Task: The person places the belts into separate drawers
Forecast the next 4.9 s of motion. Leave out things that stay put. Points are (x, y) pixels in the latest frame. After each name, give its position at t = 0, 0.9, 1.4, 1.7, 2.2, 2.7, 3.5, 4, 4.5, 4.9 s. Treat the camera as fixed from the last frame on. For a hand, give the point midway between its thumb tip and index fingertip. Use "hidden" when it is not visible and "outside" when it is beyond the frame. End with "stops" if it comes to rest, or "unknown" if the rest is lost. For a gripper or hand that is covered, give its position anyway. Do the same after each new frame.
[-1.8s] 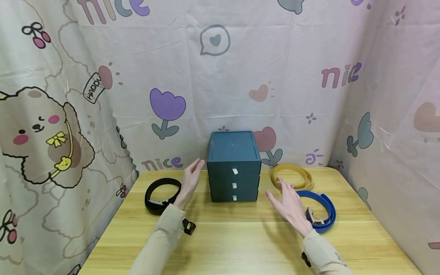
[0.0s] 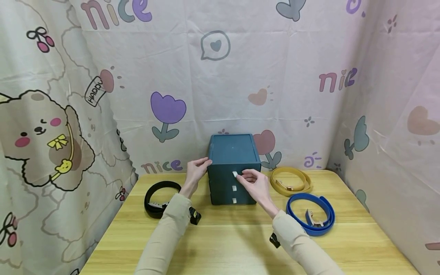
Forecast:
teal top drawer with white pull tab: (234, 172) (234, 172) (234, 172) (234, 173) (234, 174) (234, 176) (235, 179) (236, 182) (235, 184) (235, 186)
right hand: (235, 176) (229, 176) (230, 176) (230, 177) (230, 179) (230, 181) (230, 186) (230, 188) (231, 191) (231, 194)

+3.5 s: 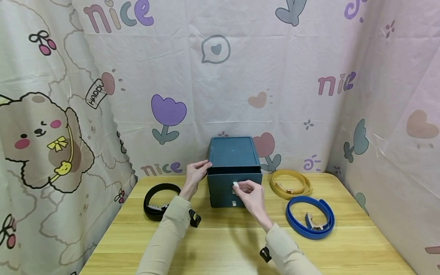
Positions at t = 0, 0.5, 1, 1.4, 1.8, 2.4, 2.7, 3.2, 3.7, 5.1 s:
teal top drawer with white pull tab: (234, 182) (235, 184) (235, 186) (235, 189) (235, 191) (235, 194) (236, 196) (235, 198) (235, 200) (236, 202)
right hand: (230, 188) (230, 191) (230, 194) (230, 196) (230, 199) (231, 203) (231, 205) (232, 208) (232, 211) (258, 220)

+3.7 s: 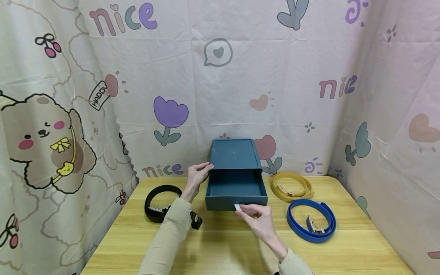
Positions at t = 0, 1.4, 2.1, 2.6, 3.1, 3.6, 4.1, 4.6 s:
right hand: (233, 213) (259, 222) (296, 224) (308, 229) (311, 237) (308, 239) (315, 239) (320, 237)

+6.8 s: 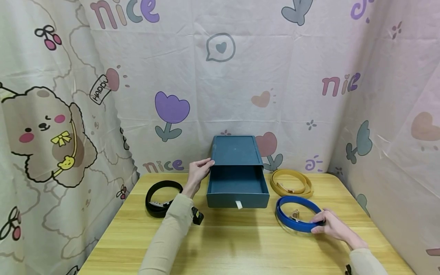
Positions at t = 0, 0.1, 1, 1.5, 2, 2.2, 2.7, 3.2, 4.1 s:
coiled blue belt: (300, 214) (299, 213) (301, 209) (302, 203) (301, 190) (300, 186) (295, 176) (282, 170) (263, 168)
right hand: (309, 231) (307, 230) (303, 221) (303, 215) (304, 205) (303, 200) (298, 192) (285, 186) (265, 184)

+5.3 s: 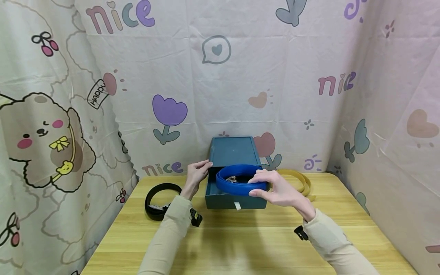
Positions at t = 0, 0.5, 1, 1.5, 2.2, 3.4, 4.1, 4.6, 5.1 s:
coiled blue belt: (242, 180) (237, 180) (235, 181) (235, 178) (234, 180) stops
right hand: (245, 194) (239, 193) (237, 191) (237, 187) (236, 190) (235, 194) (236, 196) (234, 196) (232, 195)

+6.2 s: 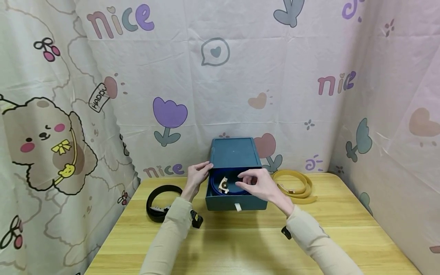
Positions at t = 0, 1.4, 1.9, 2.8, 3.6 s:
teal top drawer with white pull tab: (236, 202) (236, 202) (236, 202) (236, 197) (237, 191)
right hand: (233, 183) (233, 212) (233, 213) (233, 206) (233, 199)

